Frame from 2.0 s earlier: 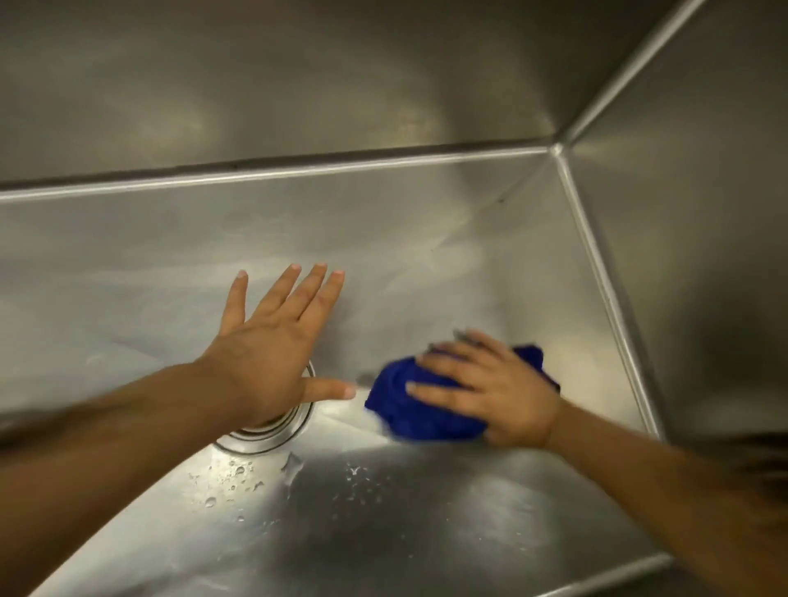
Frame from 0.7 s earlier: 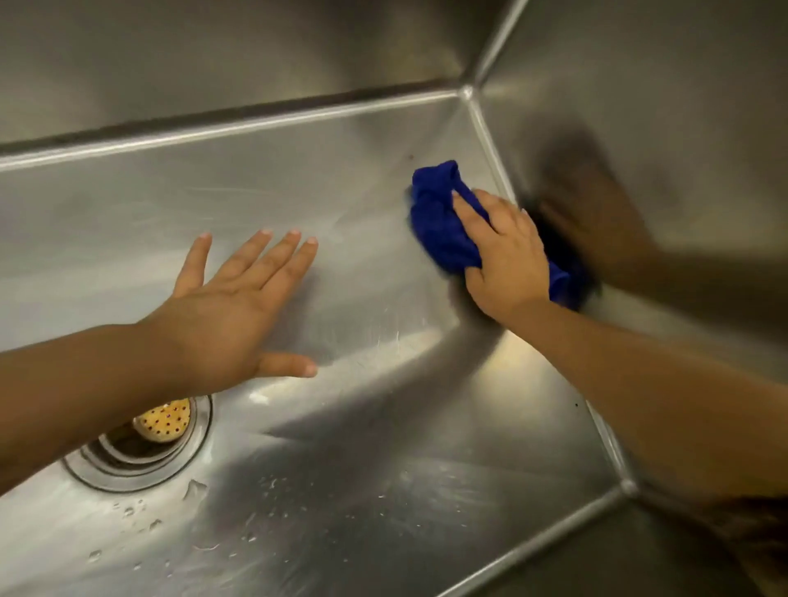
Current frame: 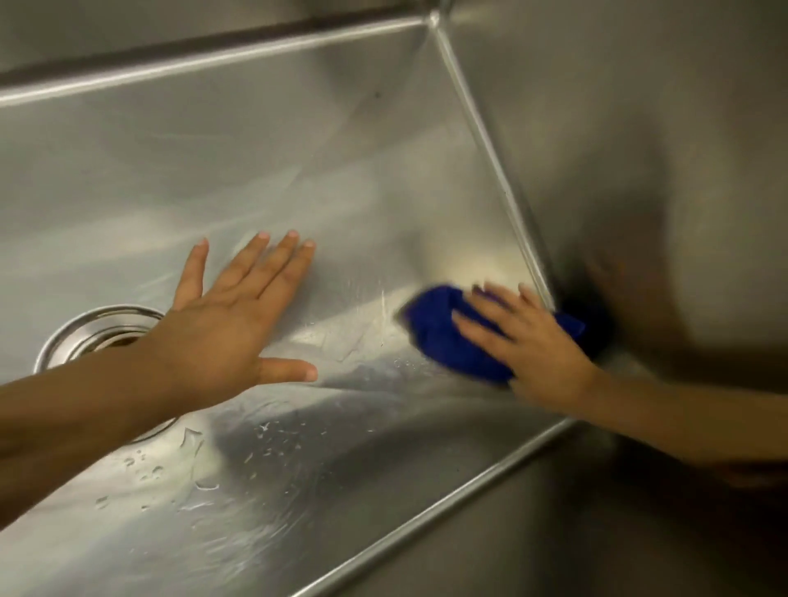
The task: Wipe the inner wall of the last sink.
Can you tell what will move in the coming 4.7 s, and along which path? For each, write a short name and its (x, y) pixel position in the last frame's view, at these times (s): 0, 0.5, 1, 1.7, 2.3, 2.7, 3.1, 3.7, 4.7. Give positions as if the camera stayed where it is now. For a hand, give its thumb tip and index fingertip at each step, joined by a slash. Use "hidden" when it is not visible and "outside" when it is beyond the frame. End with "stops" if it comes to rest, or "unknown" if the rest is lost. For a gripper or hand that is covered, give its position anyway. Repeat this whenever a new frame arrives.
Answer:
blue cloth rag: (465, 335) (415, 330) (339, 333) (233, 468) (129, 559) outside outside (27, 527) (260, 340)
left hand: (322, 372)/(304, 231) (261, 422)/(250, 279) (180, 476)/(163, 336) outside outside outside outside outside (15, 422)/outside
right hand: (503, 360)/(453, 309) (449, 345)/(390, 310) (375, 353)/(301, 315) (281, 484)/(177, 469) (190, 571)/(55, 585) (16, 556)/outside outside (81, 520)/outside (275, 369)/(242, 301)

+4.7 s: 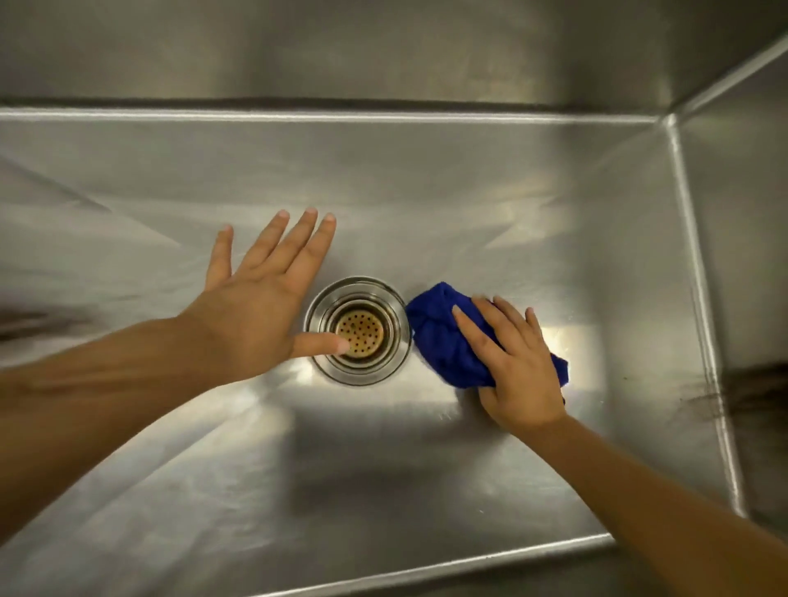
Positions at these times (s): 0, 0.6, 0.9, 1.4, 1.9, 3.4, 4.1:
blue cloth rag: (462, 340) (537, 312) (560, 243) (619, 264) (646, 271) (198, 366) (29, 483)
left hand: (354, 341)/(327, 207) (461, 323)/(448, 193) (514, 319)/(510, 192) (543, 337)/(521, 212) (530, 333)/(518, 210) (28, 452)/outside outside
right hand: (464, 367)/(461, 305) (553, 334)/(540, 278) (575, 279)/(570, 220) (619, 305)/(640, 246) (642, 311)/(671, 251) (249, 383)/(153, 351) (69, 484)/outside

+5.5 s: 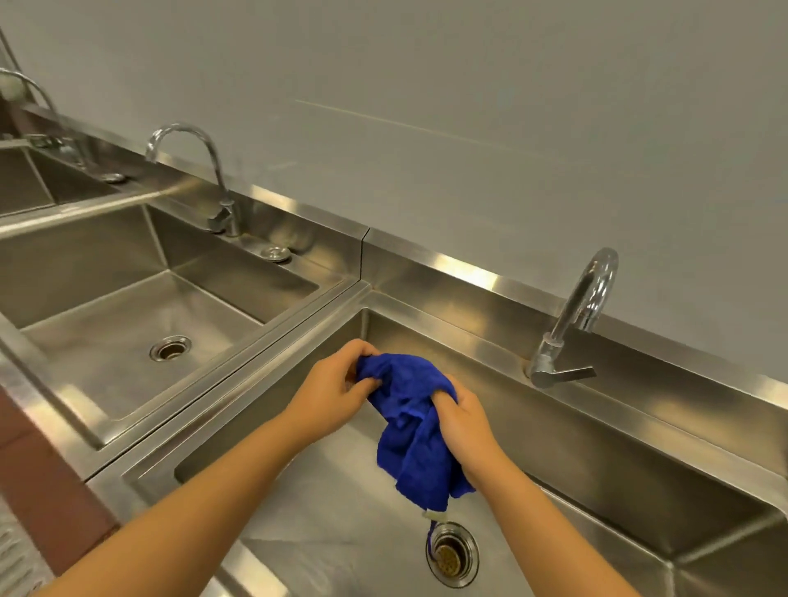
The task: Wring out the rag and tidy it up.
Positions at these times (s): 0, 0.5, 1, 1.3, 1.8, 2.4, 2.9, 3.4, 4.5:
blue cloth rag: (412, 425) (244, 436) outside outside outside outside outside outside outside
left hand: (375, 379)/(384, 366) (198, 398)/(198, 382) outside outside outside outside outside outside outside
right hand: (427, 380)/(410, 377) (251, 382)/(234, 393) outside outside outside outside outside outside outside

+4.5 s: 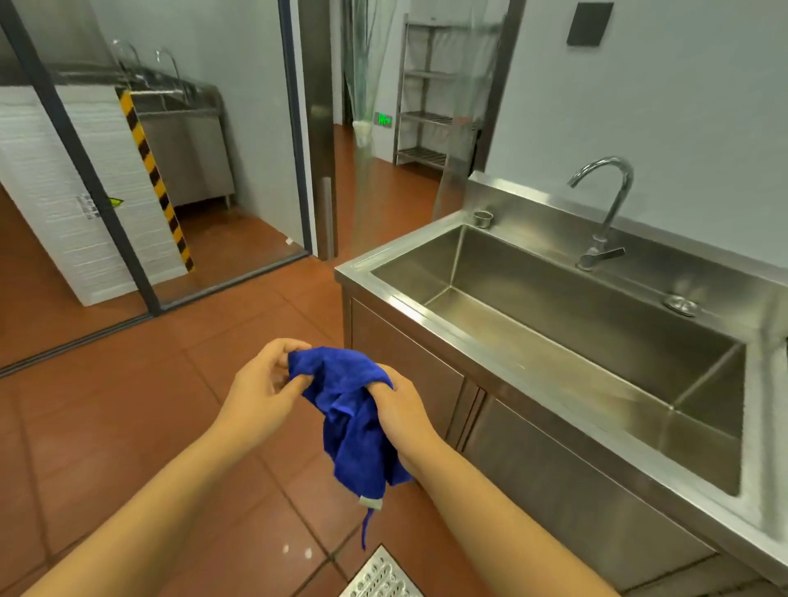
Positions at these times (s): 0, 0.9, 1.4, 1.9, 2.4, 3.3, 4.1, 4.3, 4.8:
blue cloth rag: (352, 416) (420, 254) (467, 233) (472, 241) (481, 238) (478, 246) (491, 219) (496, 212) (484, 217)
left hand: (304, 378)/(313, 354) (415, 240)/(419, 238) (445, 224)/(450, 217) (434, 232)/(447, 232) (457, 247)/(490, 223) (459, 243)/(465, 238) (467, 243)/(484, 230) (488, 239)/(500, 225) (495, 211)/(501, 212)
right hand: (362, 375)/(345, 374) (438, 241)/(434, 237) (498, 226)/(488, 221) (521, 224)/(513, 219) (504, 211)/(502, 212) (485, 246)/(499, 249) (495, 216)/(497, 209) (499, 198)/(504, 193) (471, 210)/(479, 215)

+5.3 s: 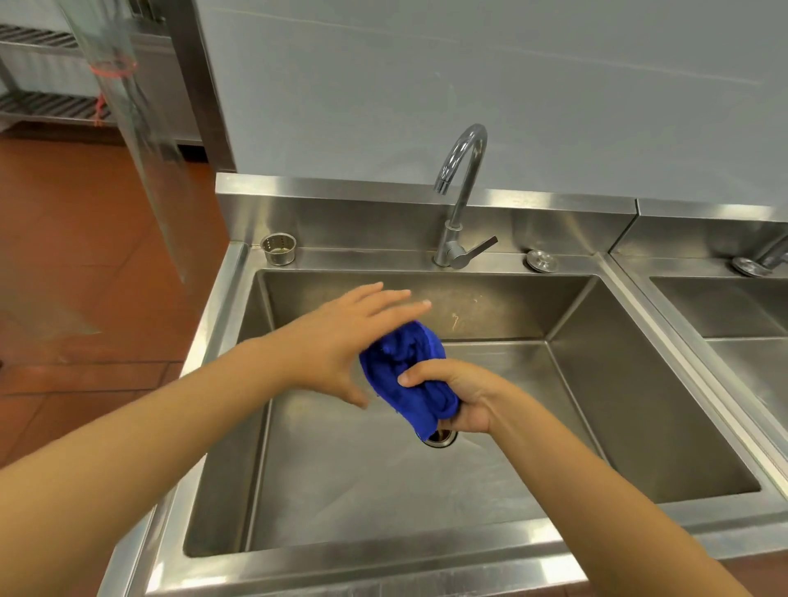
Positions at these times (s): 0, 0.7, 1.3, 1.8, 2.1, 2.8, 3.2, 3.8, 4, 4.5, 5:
blue cloth rag: (406, 374) (426, 339) (451, 334) (449, 349) (414, 356) (401, 392) (390, 369) (373, 380) (390, 362) (376, 395) (402, 389)
left hand: (373, 404)/(427, 302) (422, 361)/(424, 338) (450, 355)/(449, 342) (426, 324)/(423, 322) (364, 309)/(373, 323) (328, 275)/(330, 308) (270, 312)/(290, 314) (239, 306)/(255, 302) (252, 315)/(255, 310) (329, 326)/(327, 331) (348, 320)/(353, 321)
right hand: (395, 389)/(380, 375) (439, 348)/(442, 320) (459, 339)/(460, 316) (448, 331)/(462, 335) (448, 336)/(442, 364) (441, 338)/(451, 341) (484, 302)/(500, 322) (523, 310)/(511, 346) (531, 323)/(526, 329) (441, 327)/(456, 351) (423, 340)/(421, 350)

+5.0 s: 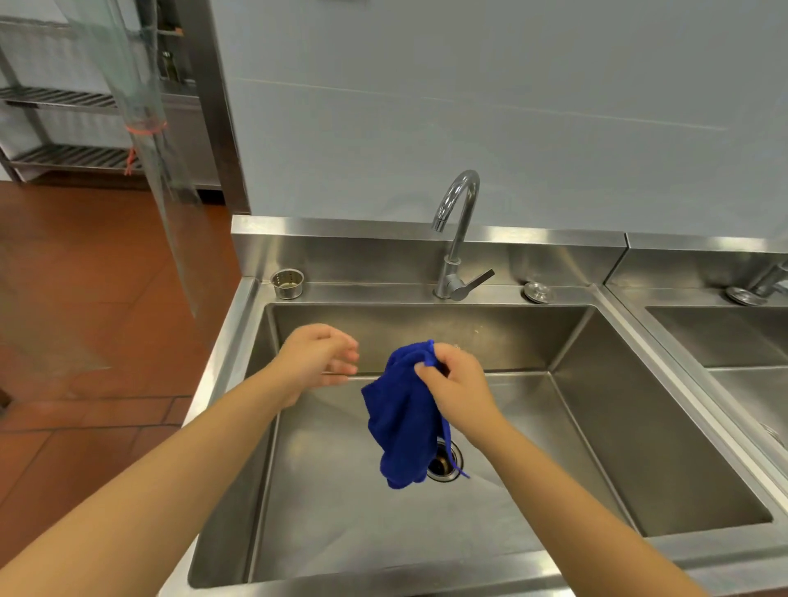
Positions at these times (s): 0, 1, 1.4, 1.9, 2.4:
blue cloth rag: (404, 412) (378, 406) (372, 461) (267, 501) outside
left hand: (353, 347)/(357, 348) (315, 361)/(327, 362) (311, 452)/(307, 440) (186, 496)/(182, 498) outside
right hand: (423, 365)/(421, 374) (434, 399)/(433, 397) (423, 444)/(417, 427) (337, 485)/(326, 476) outside

